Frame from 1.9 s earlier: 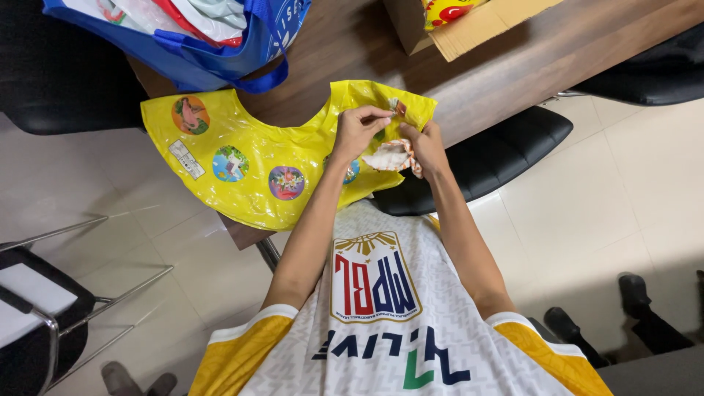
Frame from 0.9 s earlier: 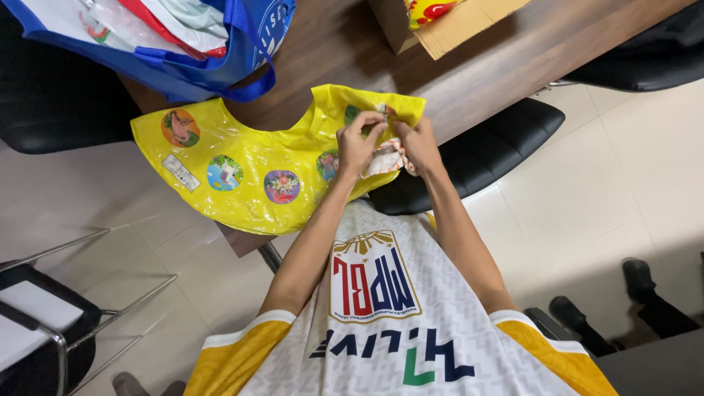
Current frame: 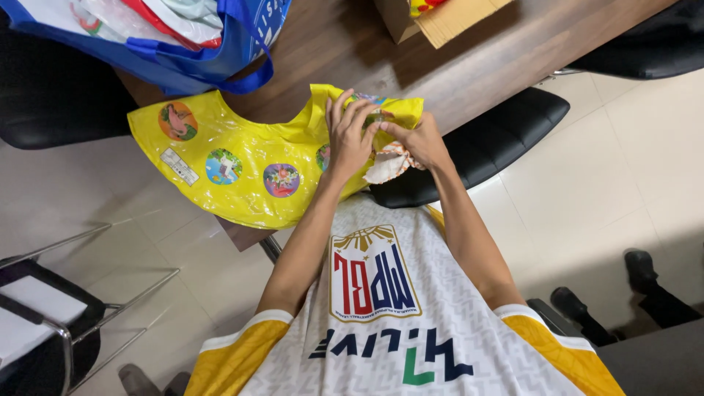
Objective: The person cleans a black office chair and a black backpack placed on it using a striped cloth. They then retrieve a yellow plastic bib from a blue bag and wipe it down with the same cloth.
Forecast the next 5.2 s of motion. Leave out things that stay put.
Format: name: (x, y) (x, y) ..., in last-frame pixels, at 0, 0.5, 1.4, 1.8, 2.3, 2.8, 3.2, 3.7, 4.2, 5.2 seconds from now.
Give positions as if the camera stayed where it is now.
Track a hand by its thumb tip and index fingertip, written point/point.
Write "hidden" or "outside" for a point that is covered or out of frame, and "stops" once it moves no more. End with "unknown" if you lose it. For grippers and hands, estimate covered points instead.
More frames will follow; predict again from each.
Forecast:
yellow plastic bib with cartoon prints: (282, 167) (280, 168) (280, 167) (282, 172) (280, 170) (284, 182) (285, 180) (278, 179) (276, 177) (280, 169)
orange and white striped cloth: (392, 164) (387, 164) (388, 161) (387, 160) (403, 139) (337, 221) (323, 236) (311, 234) (314, 234) (324, 219)
left hand: (377, 123)/(376, 106) (378, 123)/(376, 112) (379, 121)/(380, 109) (383, 122)/(382, 98) (342, 158)/(342, 130) (275, 215)/(275, 200) (304, 213)/(306, 193) (307, 206)/(305, 197) (306, 203)/(304, 201) (306, 200)/(311, 193)
right hand: (383, 126)/(381, 115) (383, 126)/(381, 118) (384, 124)/(383, 118) (389, 119)/(386, 114) (443, 106)/(435, 110) (313, 190)/(322, 181) (315, 208)/(316, 196) (314, 203)/(314, 198) (315, 202)/(318, 199) (321, 189)/(323, 187)

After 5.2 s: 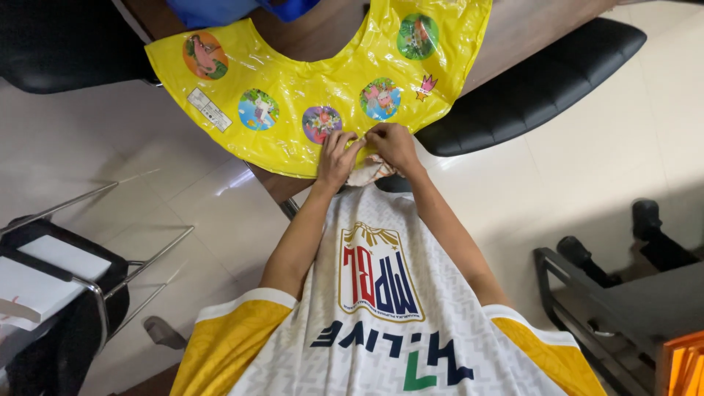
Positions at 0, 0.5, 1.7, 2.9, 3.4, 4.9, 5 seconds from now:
yellow plastic bib with cartoon prints: (324, 113) (324, 92) (246, 78) (268, 106) (331, 98) (340, 129) (334, 130)
orange and white striped cloth: (374, 169) (388, 75) (378, 76) hidden (470, 82) (253, 82) (252, 77)
left hand: (355, 148)/(362, 140) (377, 151)/(364, 115) (247, 138)/(253, 106) (282, 127)/(297, 115) (297, 123)/(319, 106) (262, 147)/(205, 111) (260, 146)/(199, 109)
right hand: (370, 135)/(371, 133) (382, 99)/(387, 61) (377, 89)/(390, 69) (348, 124)/(336, 129) (456, 81)/(473, 75) (245, 115)/(235, 83) (238, 96)/(231, 63)

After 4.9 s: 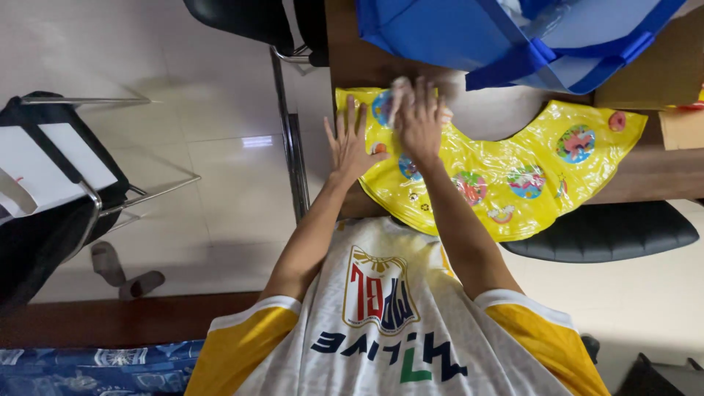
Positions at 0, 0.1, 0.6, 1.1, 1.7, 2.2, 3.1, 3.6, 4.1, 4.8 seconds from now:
yellow plastic bib with cartoon prints: (475, 181) (473, 180) (476, 187) (478, 197) (487, 181) (491, 182) (487, 182) (505, 179) (502, 178) (506, 173)
orange and white striped cloth: (418, 102) (421, 98) (441, 127) (503, 177) (586, 145) (595, 140) (542, 193) (626, 171) (644, 182) (571, 175)
left hand: (387, 158)/(362, 104) (390, 157)/(362, 101) (389, 157)/(365, 99) (399, 160)/(381, 108) (456, 178)/(459, 153) (512, 182)/(503, 151) (506, 186)/(494, 150) (540, 235)/(537, 211) (542, 221)/(537, 206) (527, 141)/(519, 138)
right hand: (392, 124)/(401, 94) (395, 106)/(411, 77) (420, 141)/(432, 115) (477, 182)/(496, 163) (563, 151)/(589, 132) (577, 150)/(600, 129) (543, 207)/(545, 183) (619, 177)/(633, 166) (629, 186)/(651, 178) (570, 187)/(591, 169)

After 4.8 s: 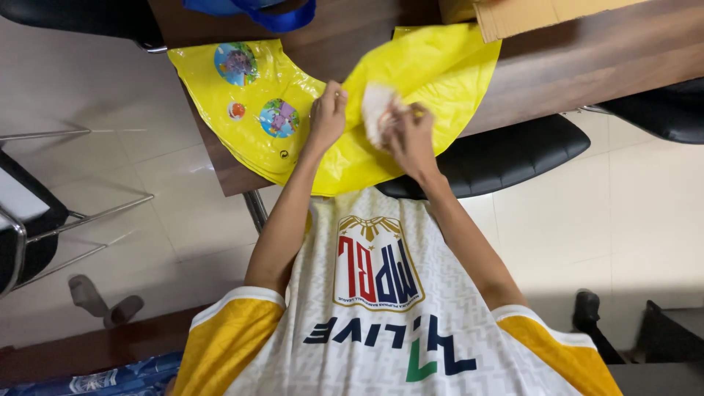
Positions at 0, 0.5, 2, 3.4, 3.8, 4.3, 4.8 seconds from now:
yellow plastic bib with cartoon prints: (341, 132) (338, 129) (327, 145) (325, 148) (328, 138) (325, 142) (335, 141)
orange and white striped cloth: (384, 116) (422, 93) (365, 132) (322, 52) stops
left hand: (345, 92)/(341, 91) (334, 83)/(324, 76) (350, 182)/(358, 174) (242, 170)/(254, 149) (205, 154)/(212, 141) (237, 157)/(221, 127) (242, 152)/(237, 144)
right hand: (395, 129)/(405, 104) (421, 100)/(423, 80) (377, 127)/(375, 127) (313, 97)/(312, 80) (283, 152)/(291, 146) (252, 130)/(274, 93) (268, 149)/(288, 114)

